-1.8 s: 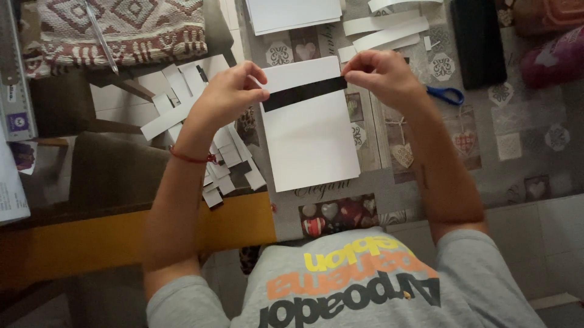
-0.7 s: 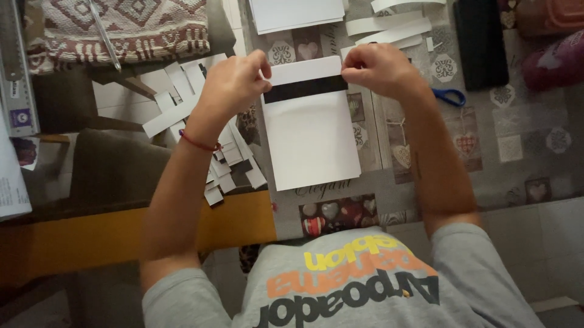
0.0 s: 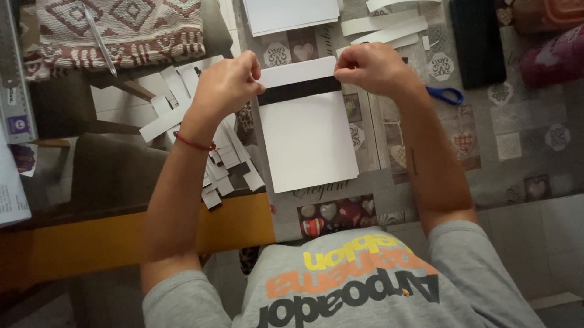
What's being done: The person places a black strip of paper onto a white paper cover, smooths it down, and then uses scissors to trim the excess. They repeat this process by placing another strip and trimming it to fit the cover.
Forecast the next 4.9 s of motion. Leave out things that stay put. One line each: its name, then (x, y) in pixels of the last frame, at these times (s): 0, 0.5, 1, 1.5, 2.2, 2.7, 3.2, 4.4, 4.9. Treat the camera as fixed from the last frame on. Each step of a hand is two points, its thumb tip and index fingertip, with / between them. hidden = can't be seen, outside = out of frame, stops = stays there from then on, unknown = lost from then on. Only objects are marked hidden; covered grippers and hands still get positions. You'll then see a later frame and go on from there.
left hand: (260, 85)/(254, 80) (259, 86)/(254, 81) (260, 87)/(253, 81) (260, 85)/(256, 81) (262, 86)/(264, 86) (261, 86)/(263, 87) (262, 87)/(262, 88) (261, 86)/(261, 87) (274, 94)/(279, 82)
right hand: (338, 75)/(340, 82) (336, 75)/(340, 82) (339, 74)/(340, 82) (338, 74)/(340, 81) (338, 75)/(339, 82) (336, 76)/(338, 82) (336, 77)/(337, 81) (339, 75)/(347, 76) (330, 87)/(324, 69)

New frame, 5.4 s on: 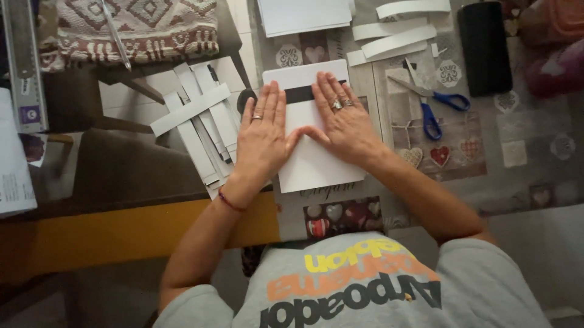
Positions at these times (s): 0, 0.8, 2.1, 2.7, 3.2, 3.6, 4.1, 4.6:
white paper cover: (310, 126) (312, 126) outside outside outside (303, 10) stops
black adhesive strip: (191, 109) (191, 109) (191, 109) (191, 109) (191, 109) (191, 109) (203, 95) (303, 99)
left hand: (307, 129)/(285, 91) (289, 122)/(267, 89) (216, 93)/(212, 69) (200, 88)/(198, 68) (194, 87)/(191, 67) (195, 97)/(182, 78) (211, 102)/(196, 89) (298, 129)/(294, 106)
right hand: (300, 131)/(312, 84) (313, 196)/(310, 135) outside (311, 22)/(286, 24) (304, 16)/(284, 20) (313, 26)/(295, 25) (297, 45)/(287, 38) (331, 92)/(326, 88)

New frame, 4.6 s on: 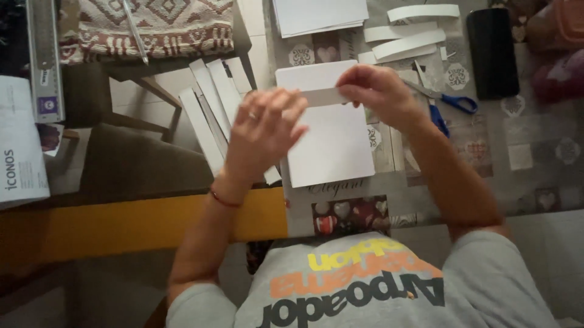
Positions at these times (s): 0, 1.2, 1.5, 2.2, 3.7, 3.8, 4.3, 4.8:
black adhesive strip: (315, 97) (321, 96) (323, 95) (320, 94) (325, 94) (325, 94) (299, 93) (316, 80)
blue-handled scissors: (432, 96) (432, 96) (432, 96) (432, 96) (432, 96) (432, 96) (432, 96) (446, 105)
left hand: (310, 127)/(308, 103) (336, 159)/(326, 116) (334, 161)/(325, 115) (333, 160)/(324, 113) (332, 155)/(323, 114) (333, 141)/(326, 106) (366, 76)/(358, 81) (380, 68)/(375, 76)
right hand: (343, 92)/(337, 88) (358, 86)/(355, 80) (363, 84)/(362, 77) (361, 86)/(362, 79) (361, 86)/(363, 71) (362, 85)/(366, 69) (396, 86)/(409, 62) (448, 128)/(453, 109)

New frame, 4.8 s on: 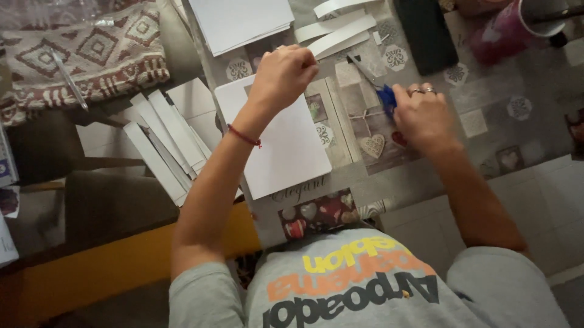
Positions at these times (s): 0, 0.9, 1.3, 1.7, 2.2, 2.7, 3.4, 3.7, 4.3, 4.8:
black adhesive strip: (253, 90) (344, 58) (364, 52) (365, 51) (369, 50) (370, 50) hidden hidden (266, 96) (261, 56)
blue-handled scissors: (380, 90) (380, 106) (376, 94) (376, 95) (380, 96) (381, 96) (388, 88) (380, 91) (370, 91) (370, 91)
left hand: (312, 66)/(311, 74) (345, 58)/(341, 67) (359, 61)/(353, 69) (360, 60)/(355, 69) (364, 60)/(358, 67) (364, 61)/(358, 68) (341, 65)/(337, 73) (304, 80)/(305, 85) (260, 77)/(255, 66) (272, 83)/(265, 48)
right hand: (397, 110)/(399, 90) (379, 134)/(373, 119) (372, 125)/(366, 112) (372, 123)/(367, 112) (369, 123)/(371, 116) (368, 121)/(372, 118) (380, 117)/(401, 99) (390, 105)/(409, 81) (265, 52)/(271, 49) (261, 51)/(263, 47)

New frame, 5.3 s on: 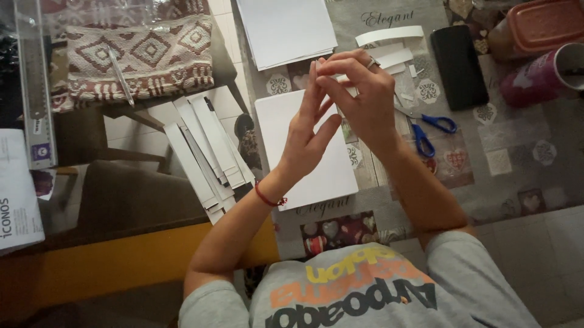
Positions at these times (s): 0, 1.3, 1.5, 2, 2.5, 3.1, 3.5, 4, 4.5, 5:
black adhesive strip: (318, 71) (320, 71) (321, 70) (321, 70) (321, 70) (321, 69) (324, 75) (316, 90) (319, 79) (324, 82)
left hand: (337, 114)/(313, 66) (341, 120)/(316, 68) (340, 120)/(315, 67) (340, 119)/(316, 66) (341, 121)/(316, 67) (341, 120)/(317, 68) (340, 120)/(319, 71) (313, 94)/(319, 75) (319, 101)/(316, 66) (323, 103)/(322, 70)
right hand: (317, 76)/(320, 69) (322, 75)/(324, 70) (323, 75)/(324, 70) (322, 74)/(323, 70) (324, 72)/(325, 70) (324, 73)/(324, 70) (326, 72)/(329, 76) (321, 82)/(322, 85) (320, 81)/(321, 79) (329, 80)/(330, 83)

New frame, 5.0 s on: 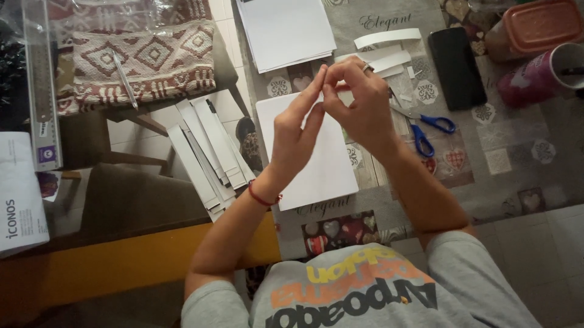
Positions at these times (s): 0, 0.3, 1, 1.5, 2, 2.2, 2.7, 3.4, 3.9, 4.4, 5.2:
black adhesive strip: (324, 84) (321, 90) (329, 97) (314, 84) (291, 92) (292, 91) (337, 141) (313, 140) (302, 109) (298, 116) (299, 114)
white backing paper strip: hidden hidden hidden (359, 74) (377, 68) stops
left hand: (323, 105)/(321, 72) (319, 99)/(321, 80) (325, 101)/(326, 97) (289, 89)/(294, 88) (251, 88)/(258, 93) (258, 87)/(268, 90) (306, 129)/(313, 124) (285, 136)/(293, 134) (249, 116)/(262, 115) (267, 118)/(265, 120) (271, 111)/(270, 115)
right hand: (328, 82)/(330, 84) (322, 91)/(328, 93) (327, 103)/(333, 93) (377, 70)/(376, 73) (422, 58)/(431, 38) (366, 77)/(369, 59) (338, 120)/(328, 140) (345, 137)/(336, 148) (350, 97)/(345, 91) (335, 102)/(330, 97) (334, 99)/(334, 101)

